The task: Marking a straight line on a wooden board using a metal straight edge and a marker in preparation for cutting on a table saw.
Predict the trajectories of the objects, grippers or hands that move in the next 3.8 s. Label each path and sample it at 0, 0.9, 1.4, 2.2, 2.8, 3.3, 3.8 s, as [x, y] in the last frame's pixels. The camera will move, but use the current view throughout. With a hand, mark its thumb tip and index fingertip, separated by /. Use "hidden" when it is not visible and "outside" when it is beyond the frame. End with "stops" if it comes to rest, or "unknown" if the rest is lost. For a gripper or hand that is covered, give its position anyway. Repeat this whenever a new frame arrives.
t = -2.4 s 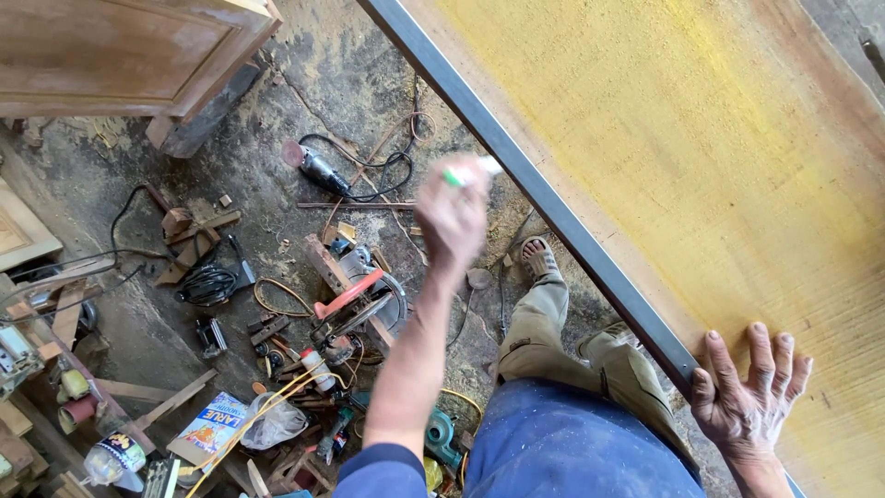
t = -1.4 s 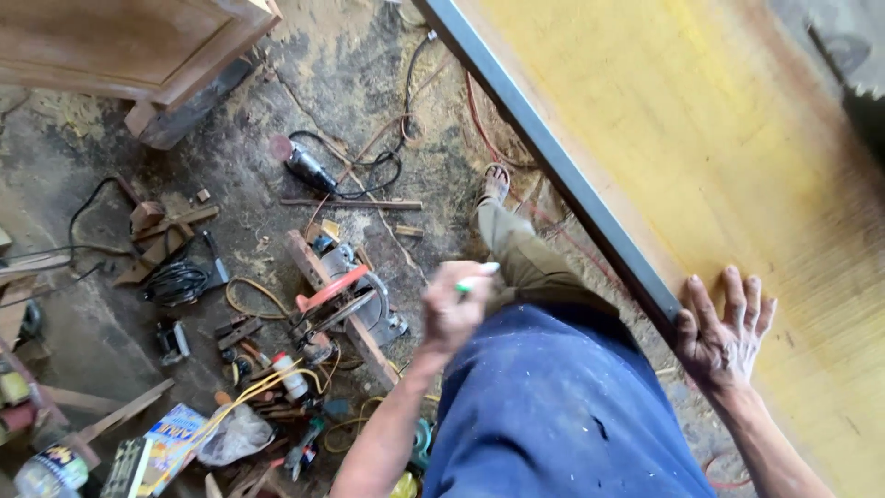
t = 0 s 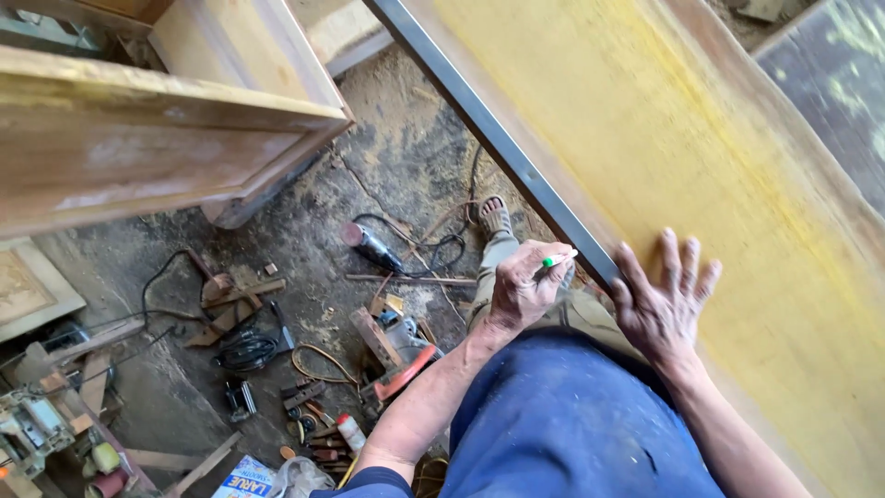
white marker with green end: [559, 259] outside outside [518, 206] [570, 214] [635, 197] [620, 56]
long metal straight edge: [532, 187] [510, 165] [516, 181] [552, 211] [625, 291] [680, 284] [805, 315]
left hand: [568, 256]/[570, 247] outside outside [523, 208]/[529, 189] [569, 215]/[573, 207] [642, 194]/[649, 184] [621, 66]/[642, 50]
right hand: [614, 284]/[622, 251] [618, 289]/[629, 256] [616, 290]/[626, 258] [613, 280]/[625, 245] [691, 411]/[724, 391] [791, 462]/[813, 453] [820, 376]/[849, 366]

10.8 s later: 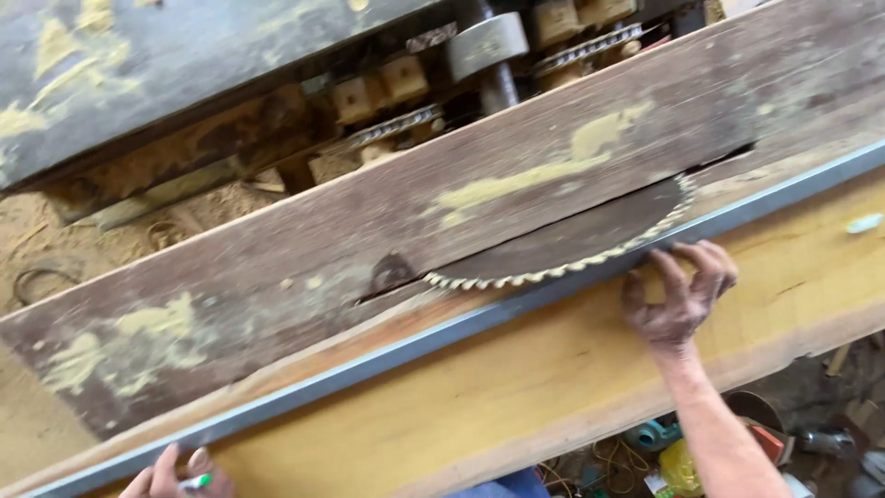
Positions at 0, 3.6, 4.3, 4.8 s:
white marker with green end: [191, 484] outside outside outside
long metal straight edge: [463, 326] hidden hidden [33, 495]
left hand: [192, 457]/[168, 448] outside outside outside

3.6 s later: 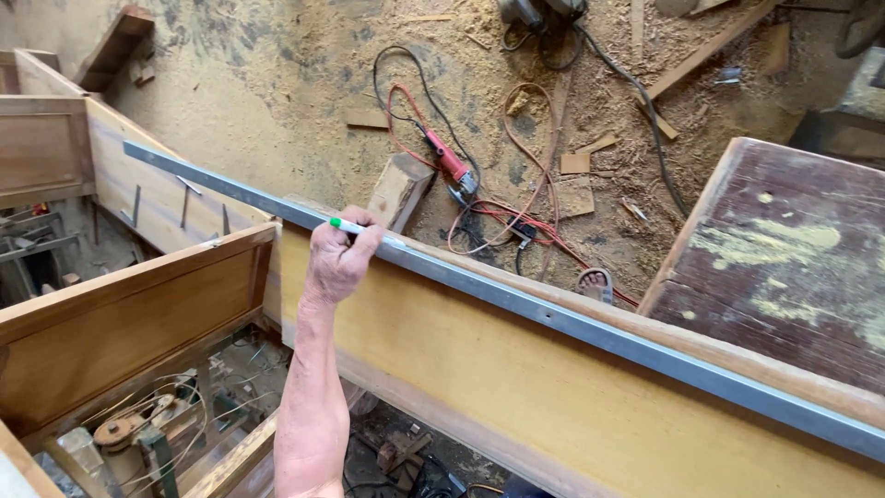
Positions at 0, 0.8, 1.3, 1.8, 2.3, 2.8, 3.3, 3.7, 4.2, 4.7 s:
white marker with green end: [365, 232] [224, 192] [379, 255] [831, 436] outside outside outside outside outside outside
long metal straight edge: hidden hidden [527, 322] [866, 451] outside outside outside outside outside outside
left hand: [378, 227]/[379, 237] [237, 182]/[240, 187] [390, 241]/[385, 251] [846, 425]/[806, 425] outside outside outside outside outside outside

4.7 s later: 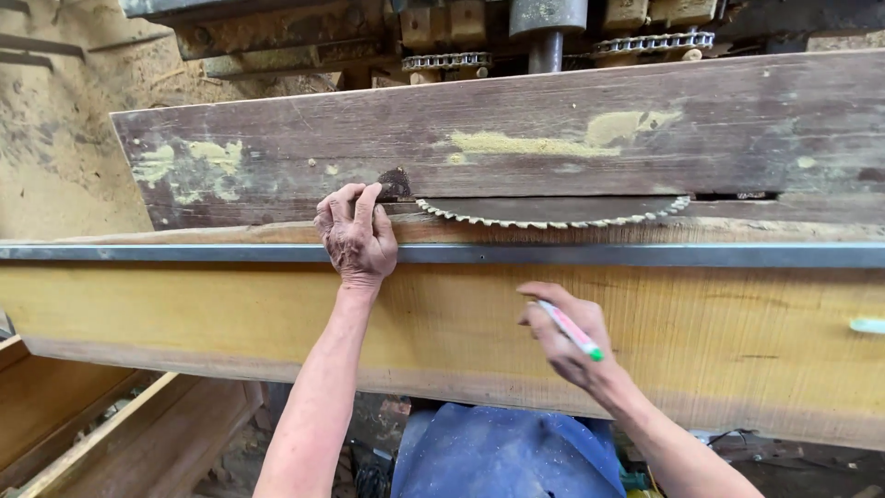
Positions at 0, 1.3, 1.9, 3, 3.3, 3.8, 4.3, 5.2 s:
white marker with green end: [568, 329] [633, 242] [761, 250] outside outside outside outside outside
long metal straight edge: [481, 255] [506, 265] [533, 274] [576, 278] [557, 266] [638, 251] [778, 251] [778, 252]
left hand: [378, 206]/[379, 187] [384, 200]/[384, 178] [378, 200]/[388, 181] [382, 207]/[389, 185] [380, 206]/[388, 183] [612, 307]/[621, 301] [791, 210]/[821, 195] [794, 203]/[815, 185]
right hand: [528, 311]/[516, 297] [592, 236]/[602, 251] [733, 249]/[734, 243] outside [884, 179]/outside [845, 176]/outside outside outside

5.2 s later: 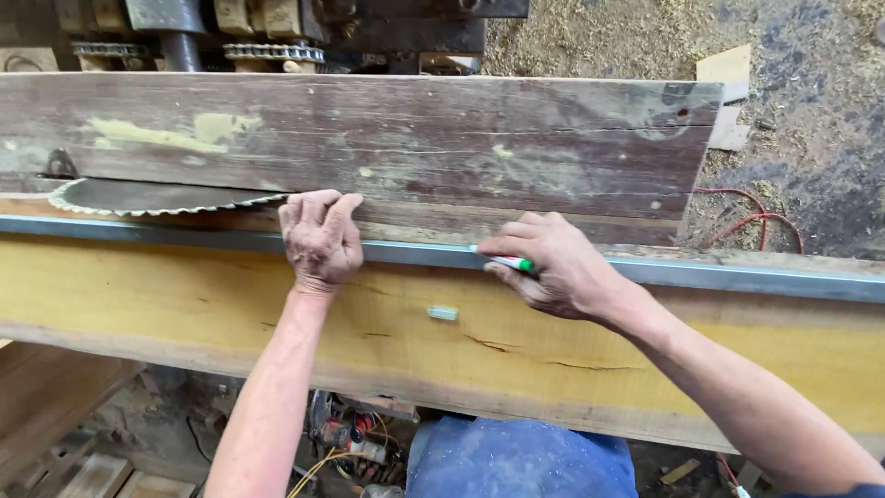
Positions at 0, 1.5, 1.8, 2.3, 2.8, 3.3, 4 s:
white marker with green end: [506, 259] outside outside [727, 284] [692, 280] [662, 327] [533, 473]
long metal straight edge: [401, 253] [565, 282] [567, 280] [543, 279] [492, 258] [351, 289] [291, 366]
pale green marker cap: [442, 314] [442, 314] [442, 314] [442, 314] [442, 314] [434, 358] [418, 436]
left hand: [343, 214]/[360, 200] [328, 217]/[344, 203] [329, 220]/[344, 203] [339, 220]/[352, 202] [365, 235]/[346, 230] [432, 327]/[438, 318] [411, 459]/[420, 441]
right hand: [489, 263]/[475, 254] outside outside [718, 279]/[736, 285] [658, 287]/[667, 276] [640, 323]/[642, 318] [534, 476]/[519, 449]

